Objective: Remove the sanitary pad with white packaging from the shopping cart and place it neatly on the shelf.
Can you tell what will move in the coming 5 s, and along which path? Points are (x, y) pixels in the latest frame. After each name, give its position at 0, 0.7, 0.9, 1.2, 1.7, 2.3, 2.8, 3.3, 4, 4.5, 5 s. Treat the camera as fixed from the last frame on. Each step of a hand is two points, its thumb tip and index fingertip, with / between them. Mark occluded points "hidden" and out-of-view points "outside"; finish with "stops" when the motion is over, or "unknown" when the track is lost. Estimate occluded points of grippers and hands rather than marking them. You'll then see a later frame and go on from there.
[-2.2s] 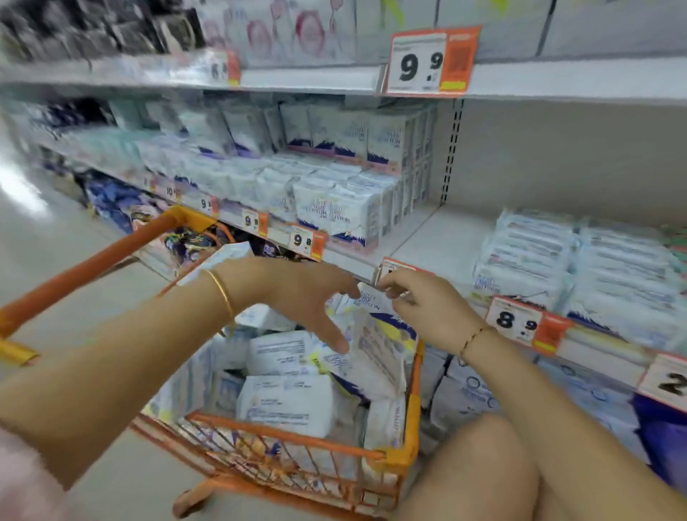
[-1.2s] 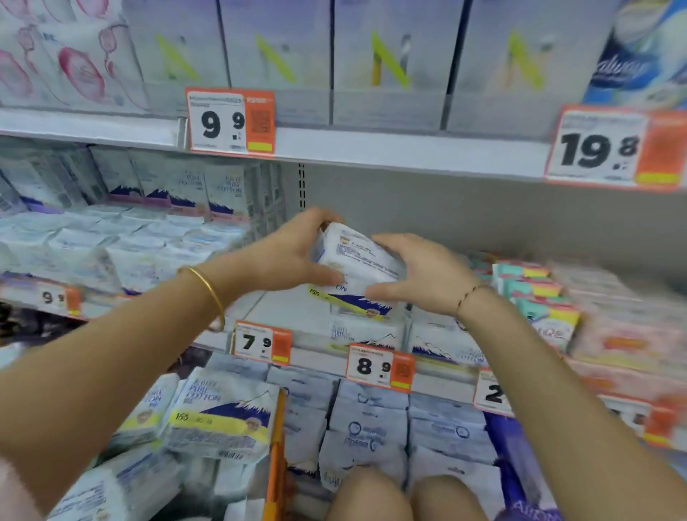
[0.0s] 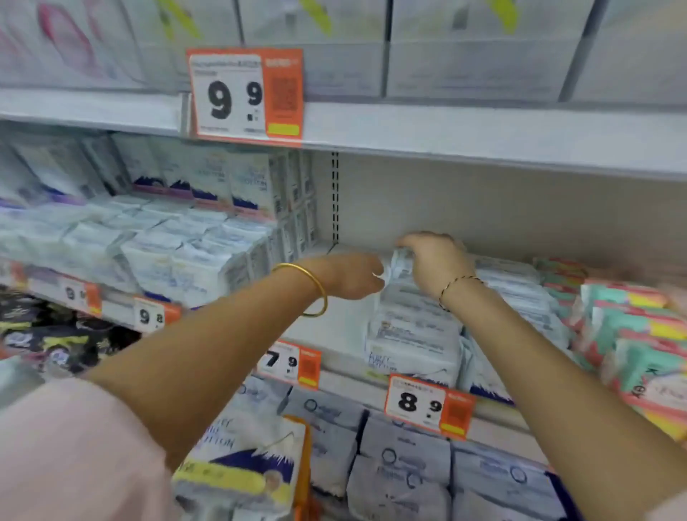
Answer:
white sanitary pad pack with yellow stripe: (401, 266) (427, 251) (427, 251) (427, 251) (427, 251) (427, 251) (427, 251) (427, 251) (427, 251) hidden hidden
white sanitary pad pack with yellow stripe: (242, 457) (249, 453) (295, 391) (414, 346) (489, 221) (488, 244) (488, 263) (488, 263) (488, 263) hidden hidden
white sanitary pad pack with yellow stripe: (88, 493) (88, 493) (88, 493) (88, 493) (88, 493) (88, 493) (88, 493) (88, 493) outside (380, 312) (443, 218)
left hand: (382, 279)/(379, 265) (196, 466)/(246, 377) (237, 404)/(287, 317) (354, 334)/(388, 272) (442, 272)/(434, 248) (440, 274)/(427, 267) (385, 296)/(378, 279) outside/(100, 401) (43, 435)/(101, 363) (348, 342)/(338, 273) (422, 225)/(396, 193)
right hand: (425, 259)/(393, 242) (299, 391)/(296, 369) (313, 351)/(308, 358) (405, 327)/(423, 298) (515, 226)/(513, 196) (503, 248)/(501, 234) (417, 270)/(400, 248) (164, 452)/(164, 401) (135, 432)/(130, 381) (401, 325)/(415, 283) (440, 229)/(462, 214)

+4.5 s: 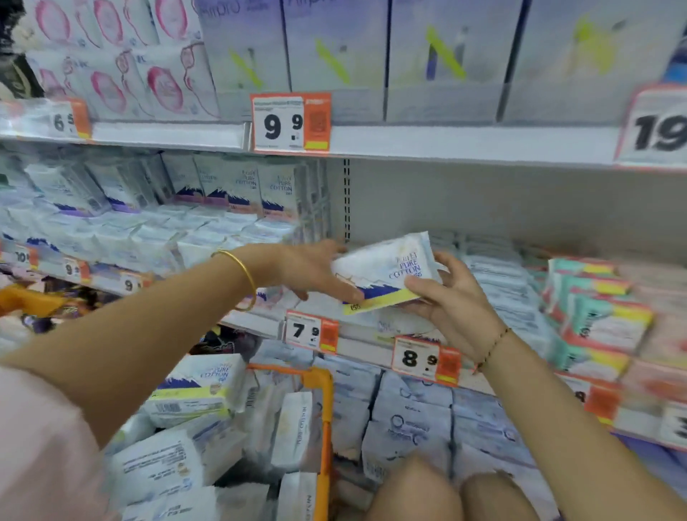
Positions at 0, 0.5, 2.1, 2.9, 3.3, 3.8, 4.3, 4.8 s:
white sanitary pad pack with yellow stripe: (386, 274) (438, 212) (435, 218) stops
white sanitary pad pack with yellow stripe: hidden hidden (200, 392) (403, 273) (492, 217) (491, 229) stops
left hand: (364, 294)/(354, 251) (421, 219)/(399, 193) (185, 395)/(216, 347) (383, 296)/(393, 223) (443, 238)/(433, 201) (415, 246)/(424, 207) (410, 243)/(420, 208) (266, 290)/(287, 268)
right hand: (401, 282)/(412, 255) (435, 221)/(455, 209) (271, 367)/(255, 350) (399, 284)/(420, 254) (521, 218)/(530, 191) (515, 232)/(528, 218) (492, 236)/(516, 222) (350, 296)/(343, 272)

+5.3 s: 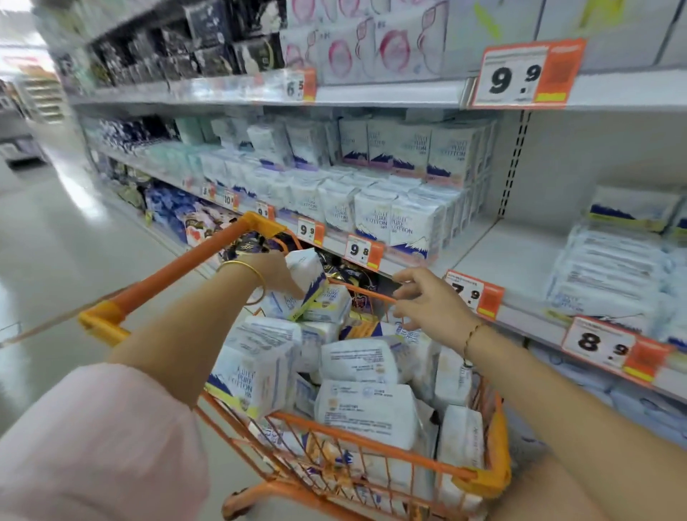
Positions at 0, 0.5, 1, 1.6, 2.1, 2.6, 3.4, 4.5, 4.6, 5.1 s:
white sanitary pad pack with yellow stripe: (295, 281) (620, 242) (629, 214) stops
white sanitary pad pack with yellow stripe: (363, 361) hidden hidden hidden (362, 352) (499, 276) outside outside outside outside
left hand: (305, 297)/(278, 263) (604, 243)/(604, 194) (589, 218)/(586, 199) (524, 243)/(534, 234) (357, 355)/(366, 329) (476, 283)/(467, 286) outside/(682, 216) (614, 235)/(660, 198) (611, 233)/(661, 197) (464, 319)/(465, 300)
right hand: (395, 299)/(388, 275) (627, 246)/(655, 213) (666, 215)/outside (582, 251)/(584, 224) (370, 355)/(385, 336) (517, 311)/(549, 249) outside outside outside (485, 316)/(471, 297)

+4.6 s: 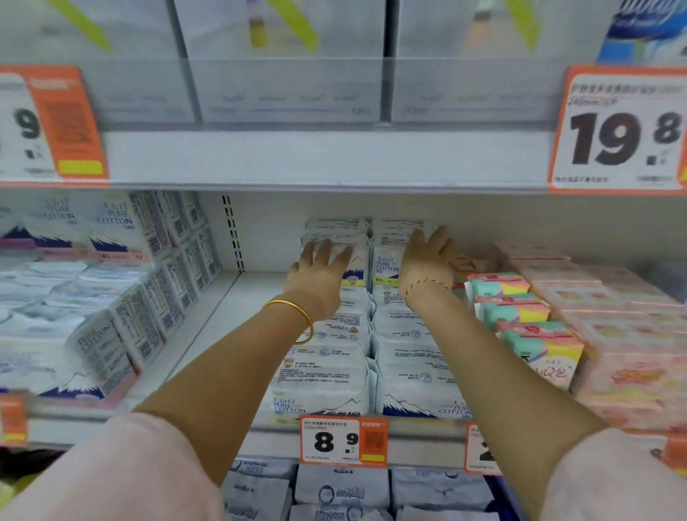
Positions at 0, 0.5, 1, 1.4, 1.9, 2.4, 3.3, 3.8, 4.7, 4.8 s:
white sanitary pad pack with yellow stripe: outside outside outside outside outside (344, 305) (334, 282) stops
left hand: (320, 288)/(348, 241) outside outside outside (170, 506)/(191, 432) (324, 326)/(285, 270) (261, 327)/(255, 294) outside unknown
right hand: (419, 269)/(421, 232) outside outside outside outside/(224, 493) (378, 322)/(381, 305) (352, 306)/(368, 270) outside unknown

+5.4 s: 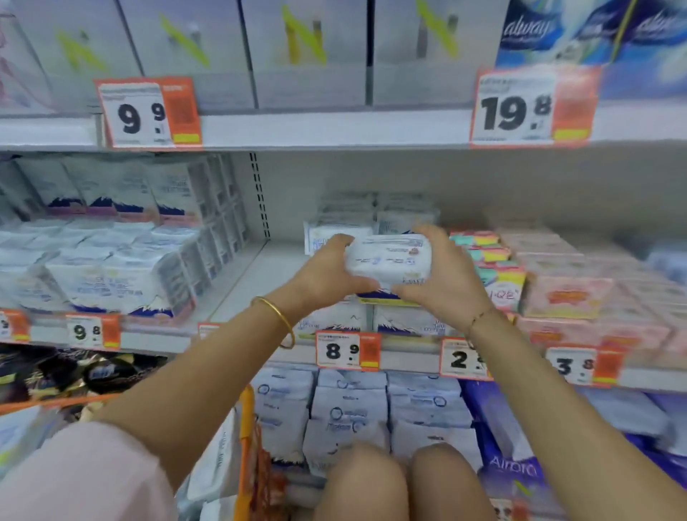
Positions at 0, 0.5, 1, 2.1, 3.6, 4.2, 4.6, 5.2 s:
white sanitary pad pack with yellow stripe: (389, 264) (402, 224) (404, 238) hidden (412, 240) stops
white sanitary pad pack with yellow stripe: hidden hidden hidden outside (338, 288) (337, 251) stops
left hand: (378, 284)/(358, 239) (333, 257)/(344, 221) (328, 250)/(345, 213) outside (316, 307)/(307, 285) (316, 258)/(311, 240) (308, 259)/(305, 245) (295, 268)/(290, 246)
right hand: (393, 285)/(409, 227) (420, 234)/(425, 203) (426, 239)/(415, 221) outside (351, 296)/(371, 275) (353, 266)/(374, 268) (353, 262)/(371, 262) (370, 265)/(379, 244)

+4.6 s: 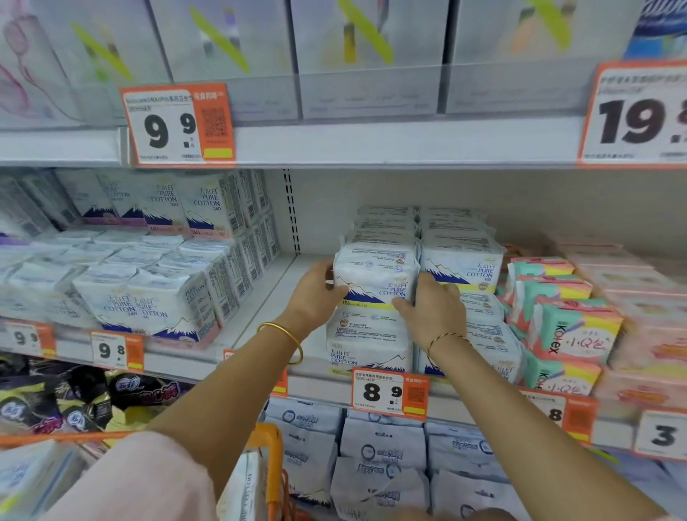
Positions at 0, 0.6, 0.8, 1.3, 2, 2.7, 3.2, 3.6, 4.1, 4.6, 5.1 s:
white sanitary pad pack with yellow stripe: (38, 478) (38, 478) (38, 478) outside (103, 430) (466, 271) (458, 283) (443, 327) hidden hidden hidden
left hand: (343, 284)/(340, 267) (329, 295)/(323, 269) (284, 337)/(291, 313) (3, 476)/outside (136, 434)/(46, 400) (407, 312)/(409, 273) (381, 310)/(401, 276) (146, 444)/(165, 417) outside outside outside
right hand: (395, 290)/(415, 290) (418, 298)/(428, 272) (339, 359)/(331, 333) (144, 502)/(136, 478) (151, 449)/(180, 418) (496, 292)/(490, 243) (485, 295)/(466, 253) (216, 447)/(199, 414) outside/(106, 507) outside/(112, 505) outside

